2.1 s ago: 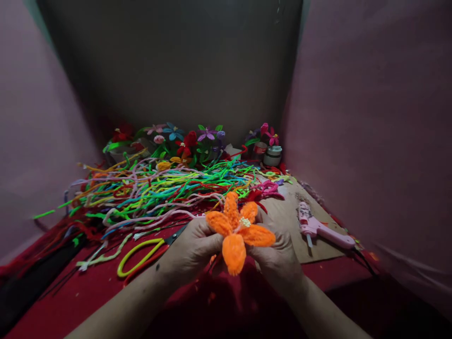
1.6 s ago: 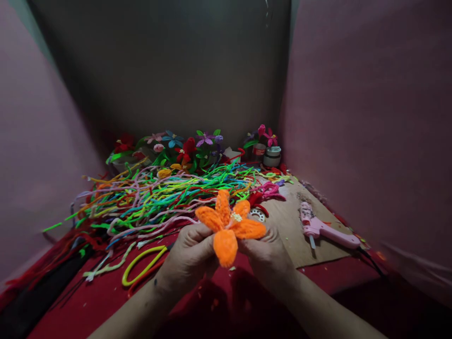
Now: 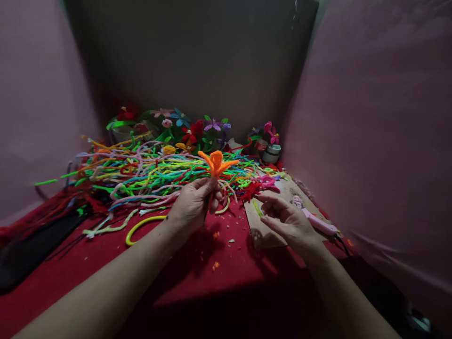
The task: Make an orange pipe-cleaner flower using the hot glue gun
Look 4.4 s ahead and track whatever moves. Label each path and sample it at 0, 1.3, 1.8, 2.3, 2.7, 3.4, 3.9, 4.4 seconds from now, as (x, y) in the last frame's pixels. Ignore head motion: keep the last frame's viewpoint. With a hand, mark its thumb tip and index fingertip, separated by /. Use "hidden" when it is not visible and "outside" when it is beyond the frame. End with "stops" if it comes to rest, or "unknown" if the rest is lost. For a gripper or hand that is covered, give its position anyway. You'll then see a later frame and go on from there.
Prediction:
orange pipe-cleaner flower: (216, 166) (218, 169) (213, 166) (214, 173) (221, 176) (211, 173) (209, 170) (219, 169)
small yellowish tape roll: (258, 207) (244, 208) (230, 204) (213, 214) (212, 221) (212, 213) (210, 209) (221, 189)
left hand: (221, 178)/(220, 190) (222, 180)/(223, 192) (215, 175)/(218, 191) (217, 182)/(219, 192) (222, 185)/(222, 197) (214, 179)/(214, 196) (211, 176)/(213, 192) (220, 177)/(217, 191)
right hand: (262, 217)/(257, 199) (246, 219)/(248, 196) (234, 214)/(236, 183) (212, 230)/(215, 198) (217, 212)/(217, 209) (235, 212)/(232, 211) (207, 219)/(208, 200) (224, 191)/(221, 183)

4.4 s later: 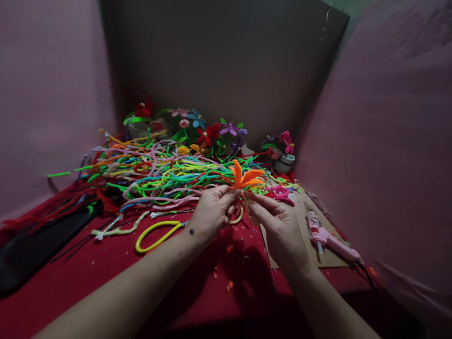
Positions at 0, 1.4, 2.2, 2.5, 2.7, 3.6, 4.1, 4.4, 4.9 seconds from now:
orange pipe-cleaner flower: (244, 178) (252, 184) (255, 189) (258, 189) (257, 189) (254, 189) (260, 189) stops
small yellowish tape roll: (244, 200) (247, 214) hidden hidden hidden hidden hidden hidden hidden
left hand: (244, 188)/(239, 201) (251, 194)/(245, 208) (249, 199)/(248, 218) (255, 206)/(249, 208) (247, 207)/(247, 200) (246, 205)/(249, 205) (252, 203)/(246, 204) (253, 203)/(250, 209) (245, 208)/(251, 207)
right hand: (250, 204)/(245, 193) (248, 200)/(241, 196) (249, 201)/(247, 204) (252, 200)/(250, 205) (251, 201)/(252, 205) (248, 204)/(245, 200) (254, 201)/(252, 198) stops

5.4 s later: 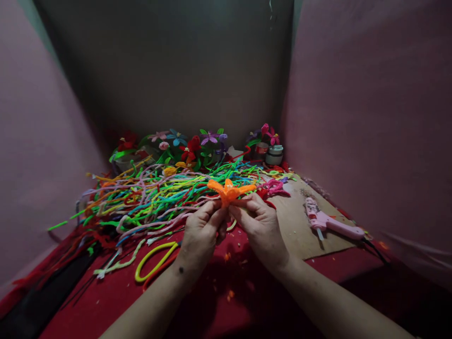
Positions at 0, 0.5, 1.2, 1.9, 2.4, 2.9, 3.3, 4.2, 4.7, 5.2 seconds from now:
orange pipe-cleaner flower: (229, 192) (229, 192) (231, 196) (229, 199) (231, 198) (232, 199) (235, 200) (238, 220) (241, 214) (241, 201)
left hand: (229, 208)/(230, 212) (229, 208)/(228, 210) (228, 210)/(233, 214) (233, 208)/(235, 212) (232, 210)/(234, 209) (230, 214)/(228, 219) (237, 213)/(235, 219) (234, 232)/(230, 240) (236, 228)/(233, 241) (234, 220)/(234, 222)
right hand: (233, 208)/(227, 206) (236, 204)/(238, 199) (238, 200)/(235, 200) (234, 204)/(231, 200) (234, 212)/(231, 210) (238, 215)/(233, 219) (241, 212)/(235, 214) (244, 232)/(239, 225) (242, 230)/(239, 226) (241, 211)/(235, 208)

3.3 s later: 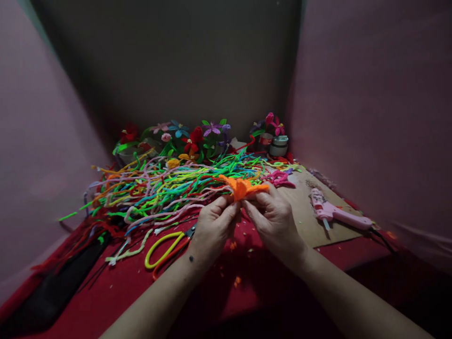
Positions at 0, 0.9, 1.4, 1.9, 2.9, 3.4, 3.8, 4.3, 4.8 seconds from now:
orange pipe-cleaner flower: (241, 189) (244, 209) (248, 203) (246, 191) (242, 186) (233, 200) (233, 202) stops
small yellowish tape roll: hidden hidden hidden hidden (251, 214) (244, 232) (247, 234) hidden hidden
left hand: (243, 202)/(241, 208) (241, 221)/(236, 229) (242, 217)/(239, 230) (240, 210)/(240, 212) (238, 203)/(228, 197) (234, 204)/(235, 203) (234, 208)/(237, 210) (233, 210)/(237, 216) (232, 210)/(238, 217)
right hand: (247, 201)/(241, 204) (251, 220)/(246, 213) (249, 218)/(245, 215) (248, 200)/(241, 197) (242, 203)/(234, 201) (234, 219)/(232, 219) (233, 221)/(234, 222) (233, 219)/(227, 221) (234, 218)/(230, 220)

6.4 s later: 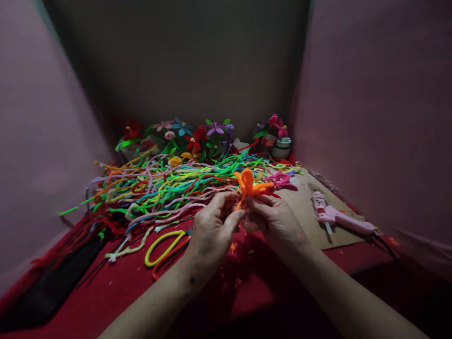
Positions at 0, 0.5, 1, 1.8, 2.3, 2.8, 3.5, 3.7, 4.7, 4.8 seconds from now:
orange pipe-cleaner flower: (249, 186) (248, 189) (246, 186) (250, 191) (251, 194) (251, 192) (248, 192) (249, 193) (258, 200) (256, 197)
small yellowish tape roll: (251, 222) (251, 222) (254, 226) hidden hidden hidden hidden hidden (262, 222) (262, 221)
left hand: (246, 210)/(242, 200) (240, 206)/(245, 210) (241, 200)/(240, 213) (240, 206)/(239, 215) (242, 208)/(241, 218) (245, 207)/(241, 220) (247, 206)/(245, 220) (248, 208)/(245, 222) (251, 214)/(250, 228) (255, 214)/(253, 215)
right hand: (247, 200)/(244, 201) (245, 204)/(243, 204) (249, 200)/(246, 201) (254, 205)/(253, 197) (256, 208)/(254, 202) (254, 205)/(252, 199) (254, 206)/(249, 206) (257, 203)/(253, 207) (258, 212)/(255, 210) (258, 209)/(255, 205)

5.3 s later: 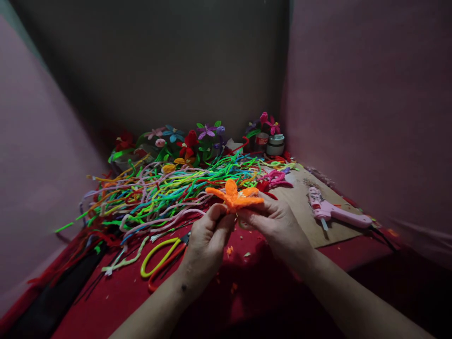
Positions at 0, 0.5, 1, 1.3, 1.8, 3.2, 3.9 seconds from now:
orange pipe-cleaner flower: (234, 197) (233, 197) (243, 209) (246, 206) (237, 205) (215, 189) (216, 188)
small yellowish tape roll: (245, 222) hidden hidden hidden hidden hidden (226, 226)
left hand: (234, 217)/(232, 225) (236, 216)/(231, 225) (236, 224)/(234, 238) (239, 222)/(237, 234) (228, 216)/(229, 232) (214, 200)/(215, 208) (216, 198)/(217, 207)
right hand: (240, 213)/(233, 202) (247, 212)/(239, 211) (242, 217)/(237, 221) (240, 216)/(238, 213) (238, 217)/(234, 214) (223, 204)/(220, 207) (214, 208)/(217, 208)

